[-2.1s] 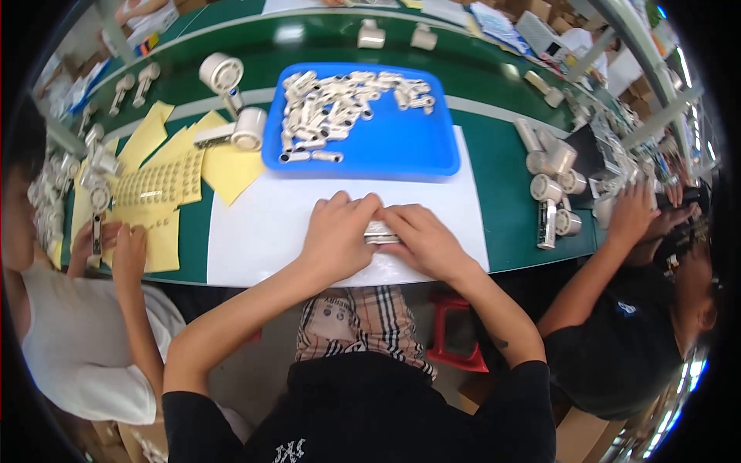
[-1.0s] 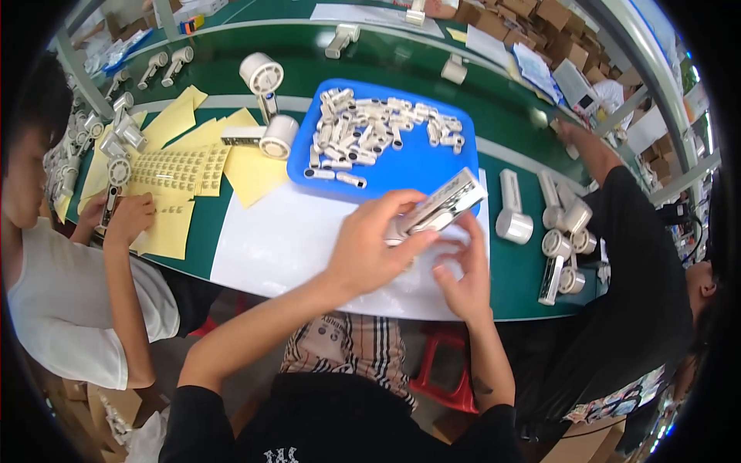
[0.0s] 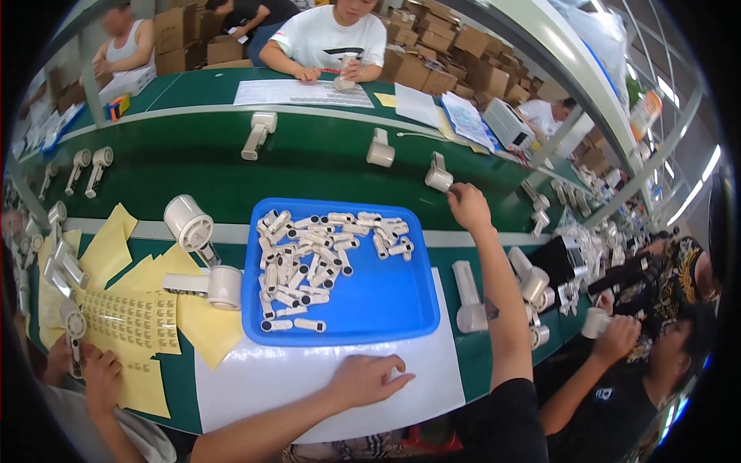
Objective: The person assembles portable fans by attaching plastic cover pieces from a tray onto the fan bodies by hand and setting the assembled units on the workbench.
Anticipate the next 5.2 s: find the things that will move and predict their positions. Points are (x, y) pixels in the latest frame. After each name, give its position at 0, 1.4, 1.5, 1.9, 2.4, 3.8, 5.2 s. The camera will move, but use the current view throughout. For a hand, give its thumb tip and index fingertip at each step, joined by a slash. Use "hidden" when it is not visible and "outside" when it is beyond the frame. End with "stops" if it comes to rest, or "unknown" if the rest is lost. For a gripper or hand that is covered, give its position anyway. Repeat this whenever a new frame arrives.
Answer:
white handheld fan: (469, 301) (354, 374) (354, 375) (366, 360) (364, 370) (386, 384) (425, 167)
small white plastic cover piece: hidden (345, 266) (352, 281) (382, 356) (375, 368) hidden hidden
left hand: (410, 379)/(398, 375) (341, 390)/(348, 357) (343, 389)/(346, 356) (357, 377)/(359, 353) (359, 378)/(365, 361) (379, 391)/(376, 371) (410, 374)/(393, 376)
right hand: (447, 196)/(452, 189) (352, 271)/(349, 259) (361, 284)/(365, 275) (392, 364)/(390, 351) (389, 374)/(385, 366) (387, 395)/(381, 366) (445, 203)/(458, 196)

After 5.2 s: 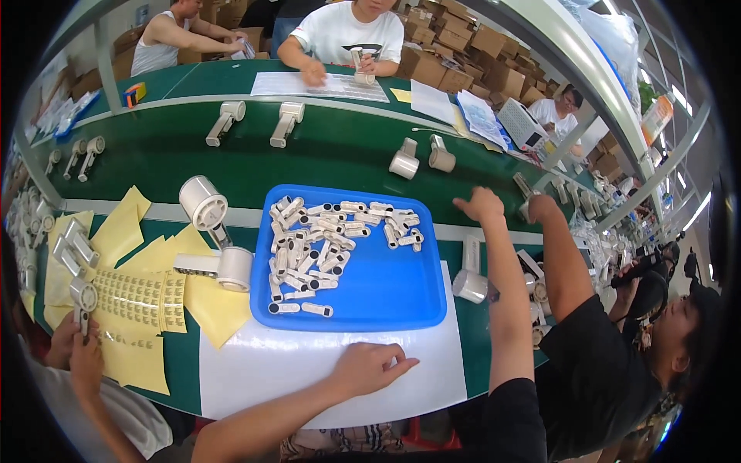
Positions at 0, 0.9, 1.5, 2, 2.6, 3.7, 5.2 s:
white handheld fan: (470, 273) (417, 353) (370, 352) (378, 347) (372, 350) (375, 365) (403, 335)
small white plastic cover piece: hidden hidden hidden (390, 338) (379, 343) (374, 364) (400, 341)
left hand: (415, 364)/(398, 366) (398, 381)/(403, 350) (355, 371)/(354, 338) (367, 361)/(368, 332) (363, 357)/(366, 338) (359, 371)/(368, 358) (412, 367)/(392, 325)
right hand: (458, 200)/(472, 194) (451, 311)/(448, 313) (397, 244)/(396, 235) (398, 344)/(393, 329) (391, 348)/(383, 338) (382, 373)/(381, 345) (426, 370)/(450, 309)

